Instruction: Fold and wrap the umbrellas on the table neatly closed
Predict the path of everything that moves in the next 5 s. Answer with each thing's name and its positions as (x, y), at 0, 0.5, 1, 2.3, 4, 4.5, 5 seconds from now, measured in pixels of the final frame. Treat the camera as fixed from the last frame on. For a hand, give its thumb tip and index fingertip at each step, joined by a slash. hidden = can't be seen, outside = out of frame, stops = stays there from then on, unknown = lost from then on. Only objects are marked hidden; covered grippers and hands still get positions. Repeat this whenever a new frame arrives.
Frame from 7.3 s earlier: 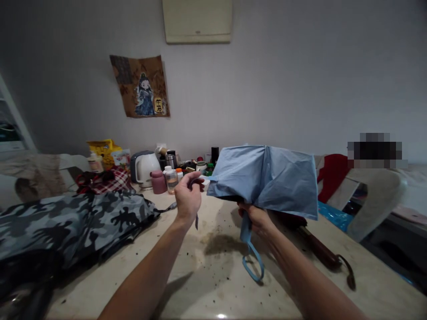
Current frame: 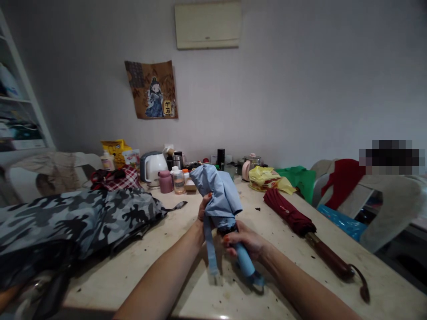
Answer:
light blue folding umbrella: (222, 209) (227, 212) (227, 213) (238, 220) (241, 206) (240, 203) (250, 208)
right hand: (227, 241)/(223, 234) (240, 187)/(236, 192) (239, 176)/(242, 176) (251, 203)/(249, 144) (246, 170)/(255, 159) (245, 171)/(258, 158) (260, 173)/(262, 154)

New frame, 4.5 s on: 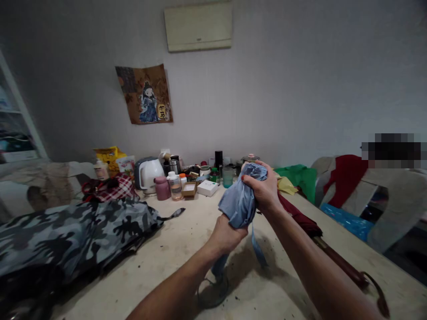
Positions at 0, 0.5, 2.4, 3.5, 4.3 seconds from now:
light blue folding umbrella: (238, 211) (249, 217) (243, 199) (243, 204) (240, 208)
left hand: (250, 230)/(244, 221) (241, 211)/(245, 212) unknown
right hand: (242, 175)/(256, 161) (259, 178)/(260, 157) (238, 183)/(239, 180) (245, 175)/(250, 174) (246, 172)/(252, 173)

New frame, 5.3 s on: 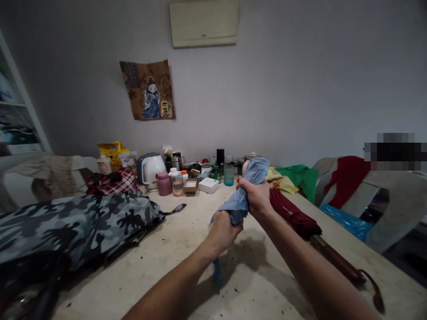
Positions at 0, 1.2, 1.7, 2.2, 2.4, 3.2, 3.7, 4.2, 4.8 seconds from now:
light blue folding umbrella: (239, 203) (232, 215) (228, 220) (222, 221) (215, 217) (205, 201) (208, 206) (208, 202) (213, 203)
left hand: (240, 221)/(238, 214) (248, 238)/(239, 226) (232, 243)/(251, 229) (226, 237)/(245, 224) (222, 222)/(233, 213) (219, 208)/(211, 200) (220, 210)/(220, 207) (221, 207)/(211, 198) (227, 217)/(220, 203)
right hand: (237, 178)/(244, 179) (221, 193)/(227, 193) (236, 209)/(219, 198) (228, 204)/(230, 208) (234, 192)/(238, 200) (213, 205)/(224, 214) (220, 202)/(226, 214) (217, 203)/(224, 214) (220, 198)/(218, 198)

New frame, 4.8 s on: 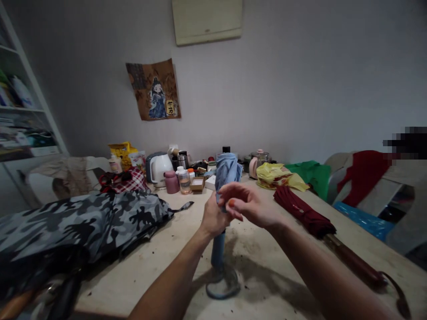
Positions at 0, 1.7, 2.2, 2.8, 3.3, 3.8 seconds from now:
light blue folding umbrella: (223, 200) (300, 198) hidden hidden (305, 199) (305, 199)
grey camouflage umbrella: (93, 228) (93, 228) (93, 228) (93, 228) (85, 228) (85, 237)
left hand: (237, 214)/(228, 200) (246, 224)/(245, 216) (251, 232)/(249, 221) (203, 240)/(203, 229) (78, 268)/(76, 255) (92, 257)/(97, 251)
right hand: (229, 195)/(228, 195) (286, 189)/(287, 183) unknown

